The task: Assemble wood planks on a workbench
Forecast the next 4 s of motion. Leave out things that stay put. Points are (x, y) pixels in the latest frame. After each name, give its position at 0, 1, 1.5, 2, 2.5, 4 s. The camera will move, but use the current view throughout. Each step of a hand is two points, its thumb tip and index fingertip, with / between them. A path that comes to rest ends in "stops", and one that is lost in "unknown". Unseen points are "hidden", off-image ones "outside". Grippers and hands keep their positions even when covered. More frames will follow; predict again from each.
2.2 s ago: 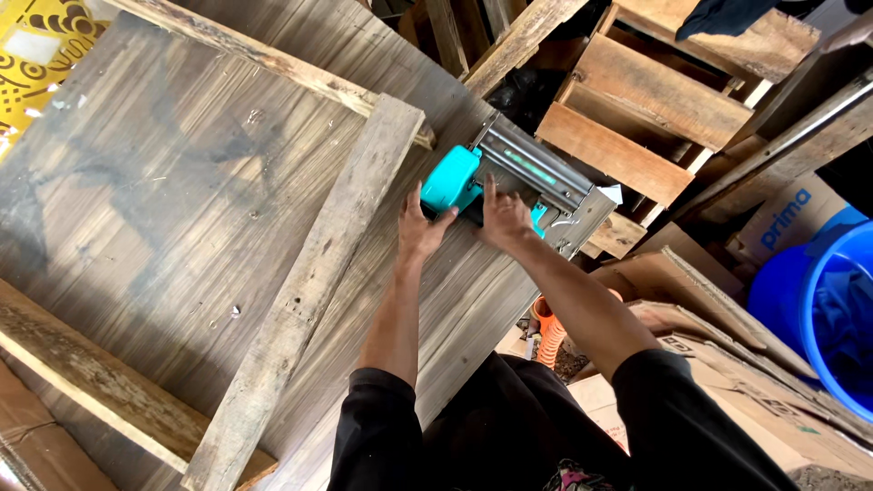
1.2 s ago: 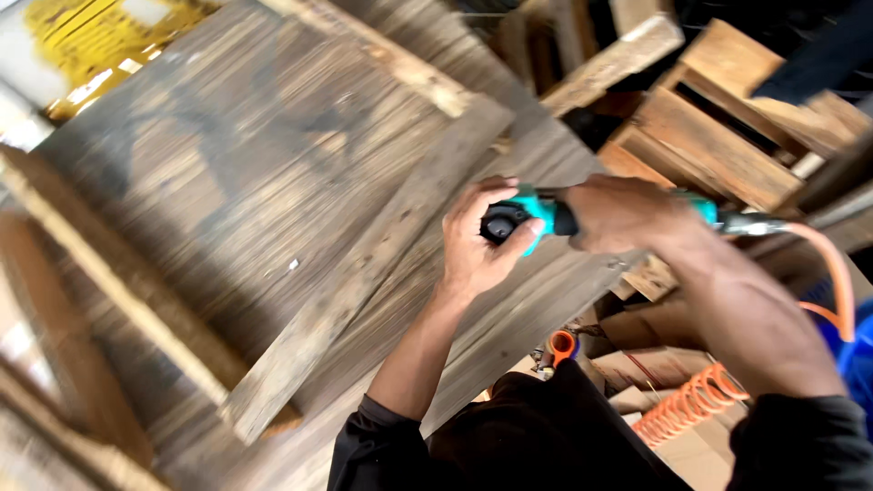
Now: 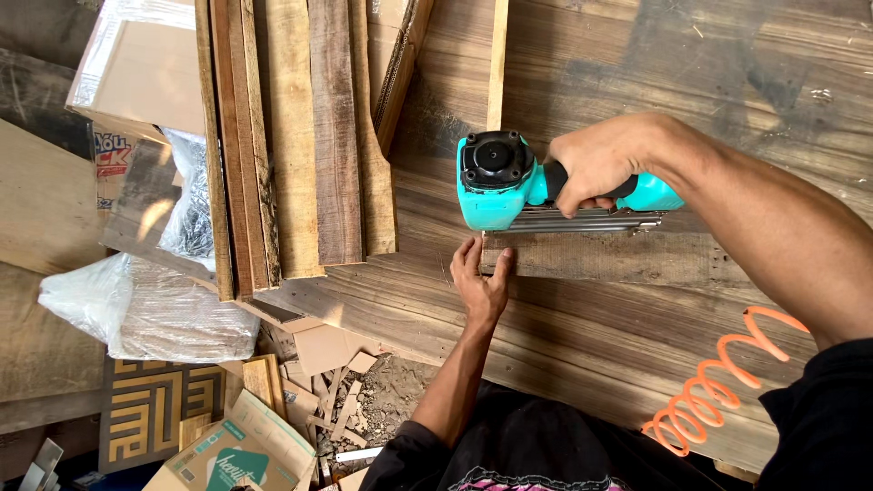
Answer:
teal pneumatic nail gun: (559, 188) (563, 183) (563, 214) (550, 244) (558, 247) (565, 227)
orange coiled air hose: (703, 398) (698, 390) (692, 415) (691, 433) (692, 434) (695, 424)
left hand: (512, 253)/(483, 238) (515, 253)/(448, 237) (523, 264)/(445, 245) stops
right hand: (569, 220)/(588, 209) (576, 213)/(591, 204) (576, 254)/(594, 243) (561, 285)/(585, 275) (563, 281)/(587, 271) (572, 265)/(583, 247)

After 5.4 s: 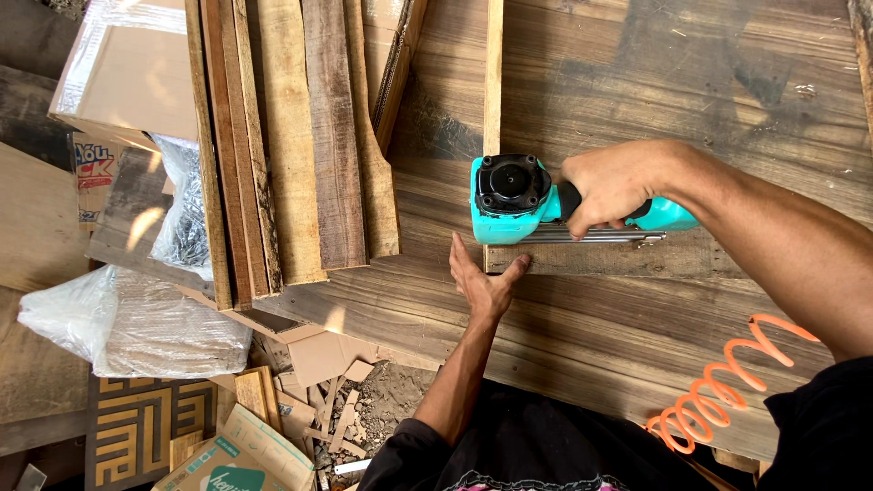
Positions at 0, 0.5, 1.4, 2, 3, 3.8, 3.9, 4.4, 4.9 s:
teal pneumatic nail gun: (566, 205) (560, 206) (649, 243) (831, 382) (849, 413) stops
weathered grey plank: (689, 256) (693, 254) (787, 261) (787, 261) (787, 261) (754, 216) (808, 198) outside outside
long pale wooden plank: (494, 75) (494, 75) (494, 75) (494, 75) (494, 75) (509, 57) (532, 49) (584, 60) (639, 116)
long plank with dark bark patches: (863, 61) (863, 61) (863, 61) (863, 61) (863, 61) outside hidden hidden hidden
orange coiled air hose: (709, 398) (708, 398) (727, 461) outside outside stops
left hand: (527, 262)/(453, 232) (527, 261)/(453, 234) (567, 271)/(512, 239) (798, 372)/(777, 333) (773, 323)/(770, 292) (548, 222)/(526, 206) (582, 227)/(557, 209) (614, 221)/(618, 175) (735, 230)/(720, 194)
right hand: (575, 243)/(590, 225) (576, 241)/(591, 231) (672, 293)/(666, 242) (842, 417)/(860, 379) (743, 363)/(772, 356) (586, 237)/(601, 233) (624, 239)/(648, 231) (638, 277)/(741, 257) (803, 292)/outside

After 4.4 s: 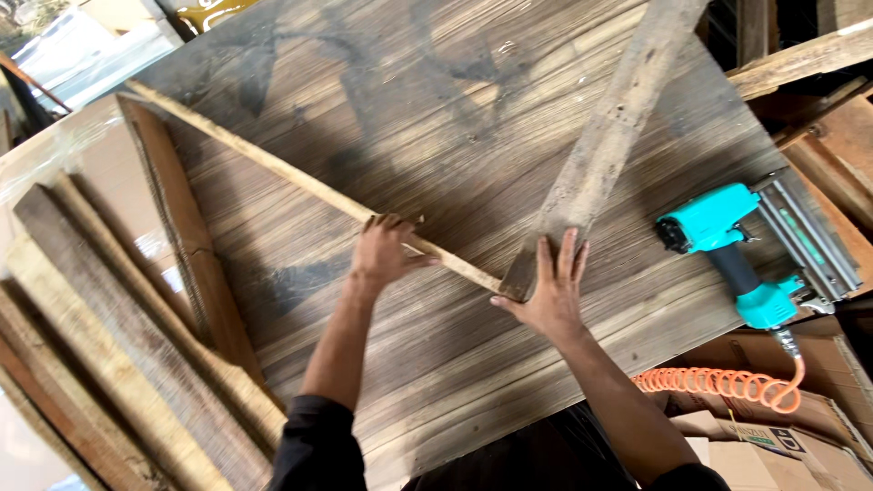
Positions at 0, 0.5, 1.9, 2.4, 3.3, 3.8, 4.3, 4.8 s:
weathered grey plank: (621, 109) (665, 11) outside outside hidden hidden hidden hidden
long pale wooden plank: (314, 184) (401, 177) (593, 158) (620, 116) (647, 67) (636, 69) (641, 63) (604, 103)
long plank with dark bark patches: hidden hidden (275, 11) (258, 55) (283, 115) (287, 127) (288, 171) (275, 219)
left hand: (443, 267)/(421, 228) (535, 198)/(504, 181) (536, 211)/(502, 200) (523, 231)/(485, 236) (614, 199)/(594, 196) (612, 185)/(591, 177) (568, 203)/(550, 191) (324, 323)/(273, 335)
right hand: (488, 302)/(541, 231) (615, 206)/(637, 137) (594, 168)/(643, 109) (563, 157)/(620, 91) (594, 179)/(609, 152) (609, 228)/(613, 174) (655, 157)/(641, 119) (425, 263)/(419, 219)

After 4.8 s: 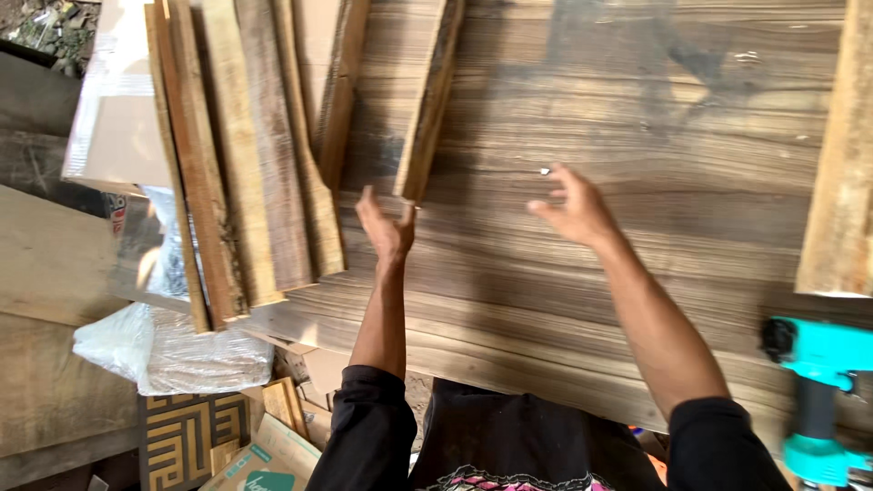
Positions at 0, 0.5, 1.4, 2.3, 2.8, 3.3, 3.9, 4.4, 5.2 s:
long plank with dark bark patches: (431, 89) (436, 106) (431, 97) stops
grey-brown plank: (274, 136) (274, 136) (255, 134) (281, 127) (277, 125) (266, 143) (265, 114) stops
tan plank with bark edge: (211, 157) (211, 157) (211, 157) (211, 157) (211, 157) (211, 156) (223, 156) (258, 127) (297, 151)
reddish-brown wooden slat: (199, 164) (199, 164) (199, 164) (199, 164) (199, 164) (199, 164) (199, 164) (199, 164) (230, 177)
left hand: (410, 204)/(368, 185) (430, 250)/(426, 225) (297, 244)/(275, 217) (303, 251)/(293, 223) (315, 252)/(302, 228) (256, 251)/(229, 235) (245, 250)/(239, 246) (244, 244)/(232, 227) (265, 275)/(243, 274)
right hand: (535, 207)/(557, 166) (421, 210)/(437, 200) (294, 213)/(321, 185) (277, 206)/(301, 170) (289, 213)/(297, 196) (269, 230)/(273, 193) (229, 250)/(257, 218) (222, 218)/(232, 207) (272, 237)/(296, 200)

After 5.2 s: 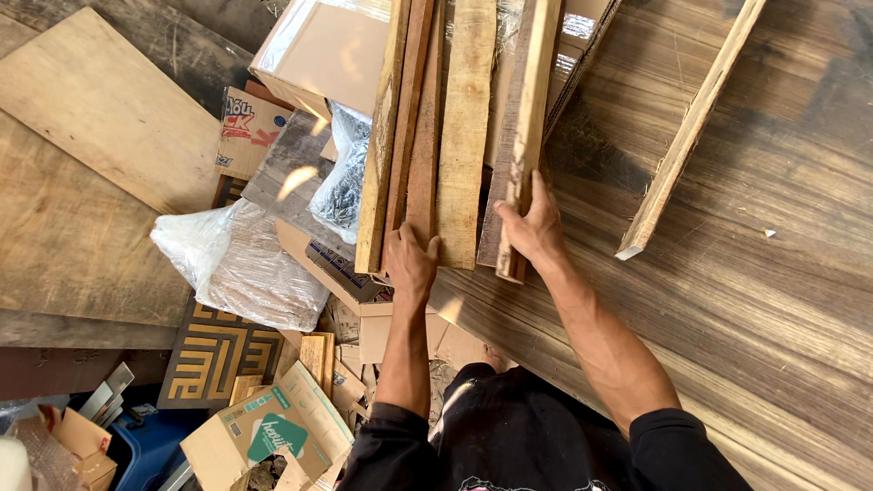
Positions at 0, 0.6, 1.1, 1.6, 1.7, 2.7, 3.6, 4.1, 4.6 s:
wide yellowish plank: (465, 123) (465, 123) (475, 103) (466, 110) (471, 102) (615, 124) (870, 338) (872, 327) (844, 317)
tan plank with bark edge: (529, 130) (519, 126) (519, 124) (519, 118) (520, 117) (534, 100) stops
reddish-brown wooden slat: (426, 130) (430, 120) (434, 116) (436, 110) (445, 104) stops
left hand: (438, 241)/(414, 232) (448, 227)/(436, 219) (463, 264)/(456, 214) (455, 252)/(449, 203) (463, 249)/(453, 200) (558, 269)/(556, 208) (640, 254)/(641, 231) stops
right hand: (497, 209)/(526, 180) (502, 221)/(521, 181) (495, 225)/(525, 184) (492, 221)/(520, 184) (486, 213)/(512, 186) (615, 167)/(598, 143) (757, 289)/(769, 310) (674, 278)/(704, 290) (655, 265)/(666, 230)

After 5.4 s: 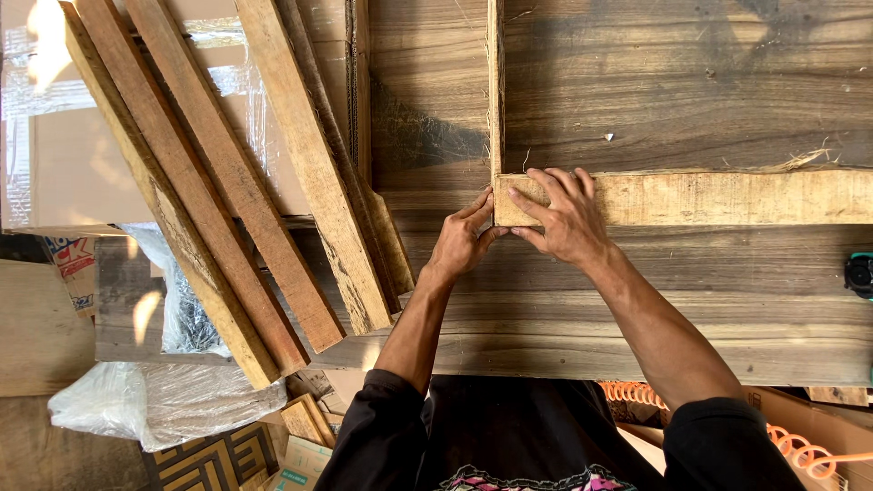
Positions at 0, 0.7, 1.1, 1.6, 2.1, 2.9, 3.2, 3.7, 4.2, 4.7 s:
teal pneumatic nail gun: (859, 276) (859, 276) (859, 276) outside outside outside (725, 156) (591, 137) (592, 118) (583, 116)
wide yellowish plank: (696, 198) (701, 194) (795, 199) (795, 199) (795, 199) (795, 199) (795, 199) (717, 203) stops
orange coiled air hose: (798, 450) (798, 450) (798, 450) (798, 450) (807, 429) outside (866, 435) (760, 369) (757, 346) (753, 346)
left hand: (507, 231)/(497, 196) (510, 232)/(495, 193) (637, 242)/(622, 186) (864, 300)/(868, 260) outside outside (524, 205)/(495, 173) (522, 209)/(496, 194) (525, 213)/(483, 200) (527, 211)/(472, 201)
right hand: (517, 229)/(507, 193) (516, 230)/(509, 193) (668, 210)/(698, 186) (862, 321)/outside (845, 333)/outside outside (751, 216)/(758, 199) (611, 184)/(650, 175) (615, 161)/(643, 151) (611, 154)/(631, 150)

